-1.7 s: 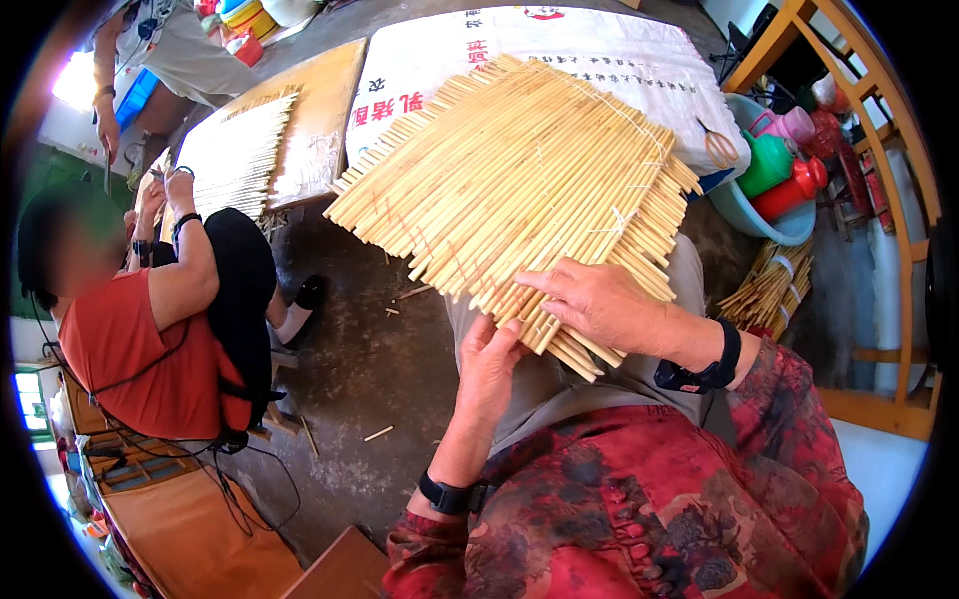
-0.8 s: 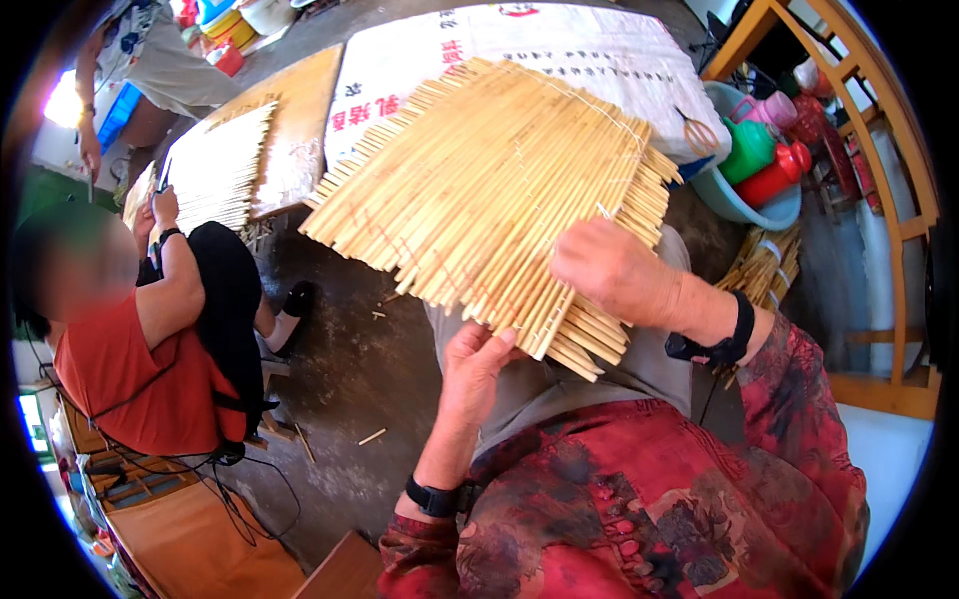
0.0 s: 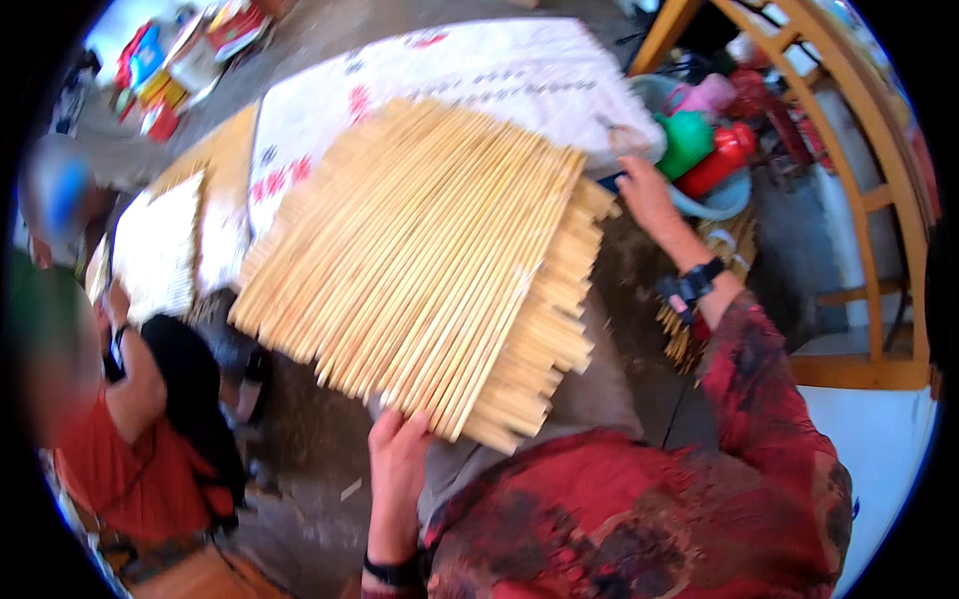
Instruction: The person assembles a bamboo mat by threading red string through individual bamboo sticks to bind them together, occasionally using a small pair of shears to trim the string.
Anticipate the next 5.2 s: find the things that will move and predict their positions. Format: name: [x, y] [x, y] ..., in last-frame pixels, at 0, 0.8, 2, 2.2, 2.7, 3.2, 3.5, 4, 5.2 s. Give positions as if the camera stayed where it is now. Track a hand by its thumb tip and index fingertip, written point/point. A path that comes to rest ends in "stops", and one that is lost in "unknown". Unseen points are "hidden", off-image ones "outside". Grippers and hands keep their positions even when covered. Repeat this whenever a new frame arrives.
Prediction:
bamboo stick mat: [435, 262] [418, 276] [403, 288] [405, 286] [402, 288] [400, 287] [400, 285] stops
small orange-handled scissors: [617, 135] [606, 135] [421, 389] [419, 389] [423, 396] [423, 391] [427, 395] [426, 399] [436, 403]
left hand: [420, 415]/[424, 391] [428, 422]/[437, 410] [430, 412]/[441, 387] [433, 411]/[441, 387] [433, 413]/[441, 383] [424, 411]/[436, 382] [422, 411]/[434, 381] [423, 413]/[434, 380] [421, 407]/[428, 391]
right hand: [618, 180]/[618, 158] [612, 136]/[612, 120] [493, 355]/[456, 350] [486, 361]/[452, 359] [484, 353]/[452, 356] [480, 349]/[441, 356] [484, 355]/[448, 359] [485, 362]/[451, 359] [500, 370]/[468, 342]

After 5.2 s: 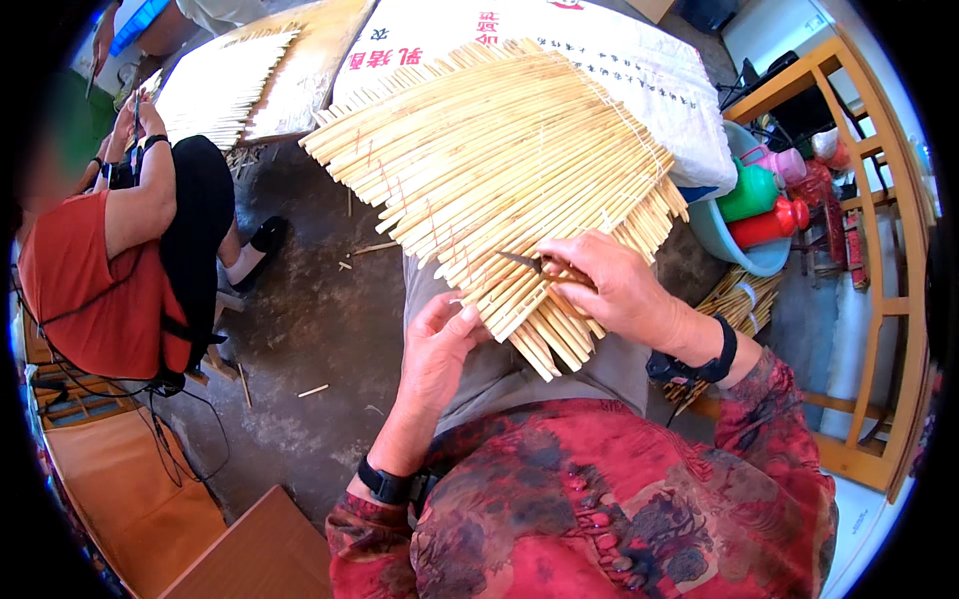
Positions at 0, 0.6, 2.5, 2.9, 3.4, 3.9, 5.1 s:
bamboo stick mat: [502, 177] [493, 185] [496, 178] [501, 173] [495, 174] [513, 167] [550, 163]
small orange-handled scissors: [545, 268] [574, 300] [614, 298] [612, 297] [600, 297] [582, 300] [575, 306]
left hand: [465, 306]/[475, 293] [471, 313]/[490, 298] [499, 298]/[513, 288] [512, 274]/[521, 270] [458, 315]/[456, 308] [493, 254]/[477, 251] [471, 264]/[454, 267]
right hand: [562, 293]/[548, 251] [584, 320]/[570, 284] [616, 313]/[602, 276] [613, 312]/[600, 277] [607, 316]/[592, 280] [591, 319]/[582, 282] [583, 326]/[583, 287]

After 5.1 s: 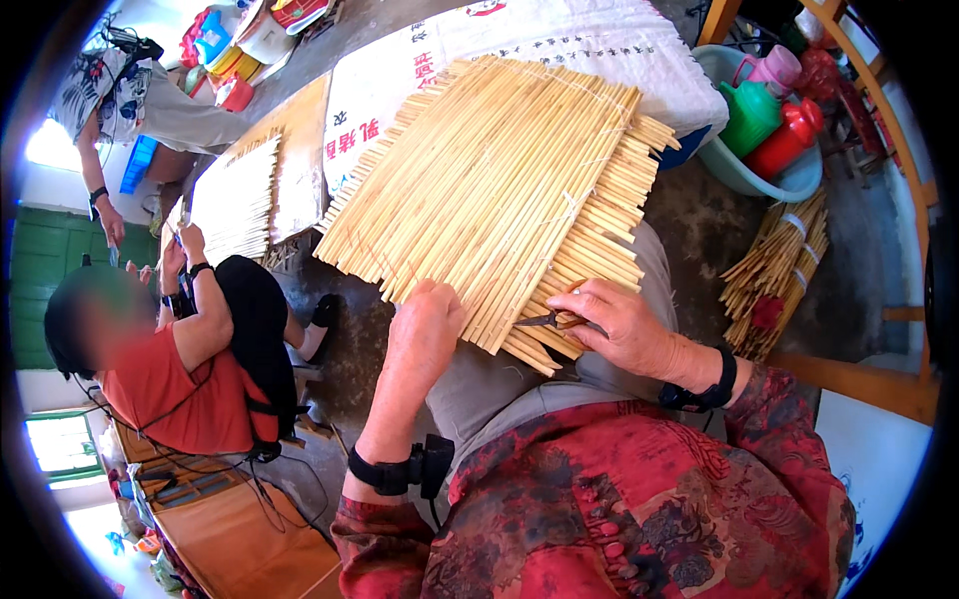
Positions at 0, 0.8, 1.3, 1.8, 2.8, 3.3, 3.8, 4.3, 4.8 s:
bamboo stick mat: [494, 195] [483, 205] [478, 206] [469, 210] [486, 192] [489, 198] [509, 211] [350, 118] [382, 183]
small orange-handled scissors: [557, 319] [560, 320] [562, 315] [566, 311] [686, 155] [677, 92] [674, 96] stops
left hand: [459, 307]/[448, 312] [441, 329]/[459, 310] [446, 315]/[455, 307] [440, 308]/[445, 305] [439, 336]/[444, 301] [440, 302]/[446, 273] [428, 306]/[431, 280] [352, 294]/[327, 274] [404, 300]/[386, 279]
right hand: [576, 333]/[556, 301] [576, 334]/[552, 303] [576, 331]/[555, 301] [578, 328]/[556, 299] [680, 156]/[683, 137] [673, 93]/[676, 88] [691, 113]/[693, 101] [547, 237]/[536, 215] [392, 320]/[368, 306]

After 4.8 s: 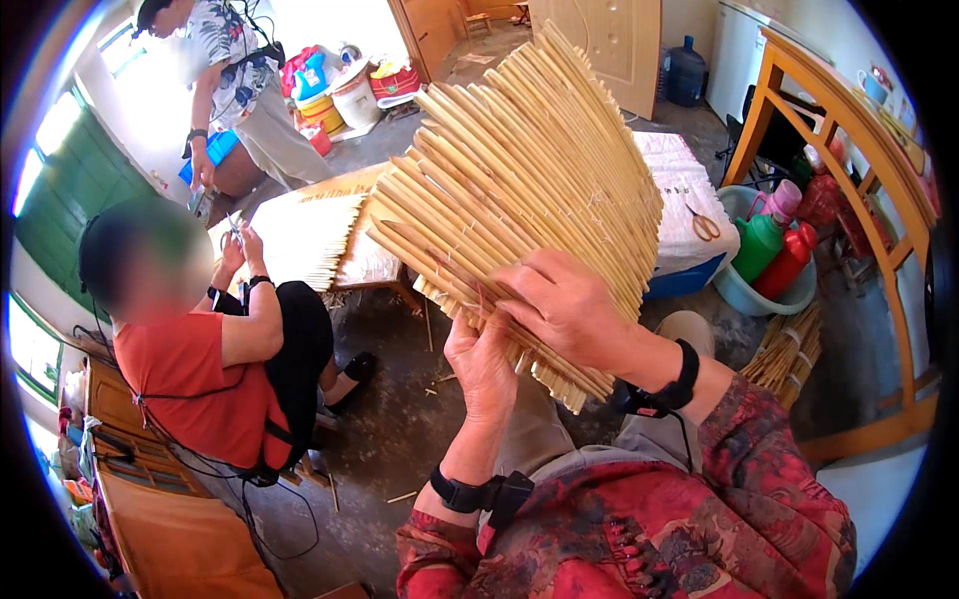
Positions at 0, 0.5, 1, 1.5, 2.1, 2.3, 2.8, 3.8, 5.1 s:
bamboo stick mat: [532, 202] [528, 221] [521, 259] [520, 246] [533, 230] [526, 227] [540, 237] [681, 281] [592, 234]
left hand: [504, 309]/[492, 290] [513, 314]/[503, 295] [491, 326]/[476, 307] [497, 321]/[482, 301] [510, 316]/[500, 305] [508, 315]/[495, 299] [522, 315]/[504, 276] [647, 359]/[656, 349] [541, 319]/[539, 291]
right hand: [509, 304]/[502, 279] [503, 303]/[507, 297] [678, 262]/[689, 271] [539, 322]/[529, 312] [501, 314]/[498, 300] [499, 307]/[500, 293] [523, 258]/[517, 229] [785, 325]/[822, 235] [614, 345]/[606, 332]

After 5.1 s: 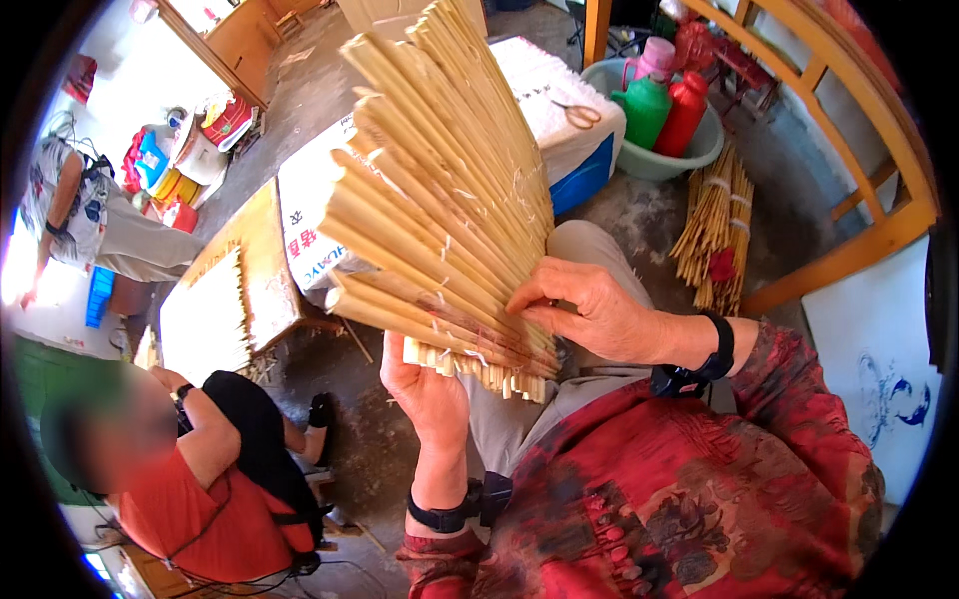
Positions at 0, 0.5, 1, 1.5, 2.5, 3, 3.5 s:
bamboo stick mat: [450, 210] [428, 221] [435, 207] [428, 213] [411, 219] stops
left hand: [440, 327]/[422, 300] [401, 347]/[383, 328] [428, 373]/[395, 335] [472, 366]/[422, 330] [455, 348]/[421, 325] [459, 332]/[422, 319] [448, 330]/[420, 315]
right hand: [528, 317]/[513, 309] [491, 363]/[457, 354] [474, 348]/[464, 359] [481, 349]/[467, 337] [467, 338]/[455, 326] [453, 335]/[448, 317] [478, 326]/[439, 323]

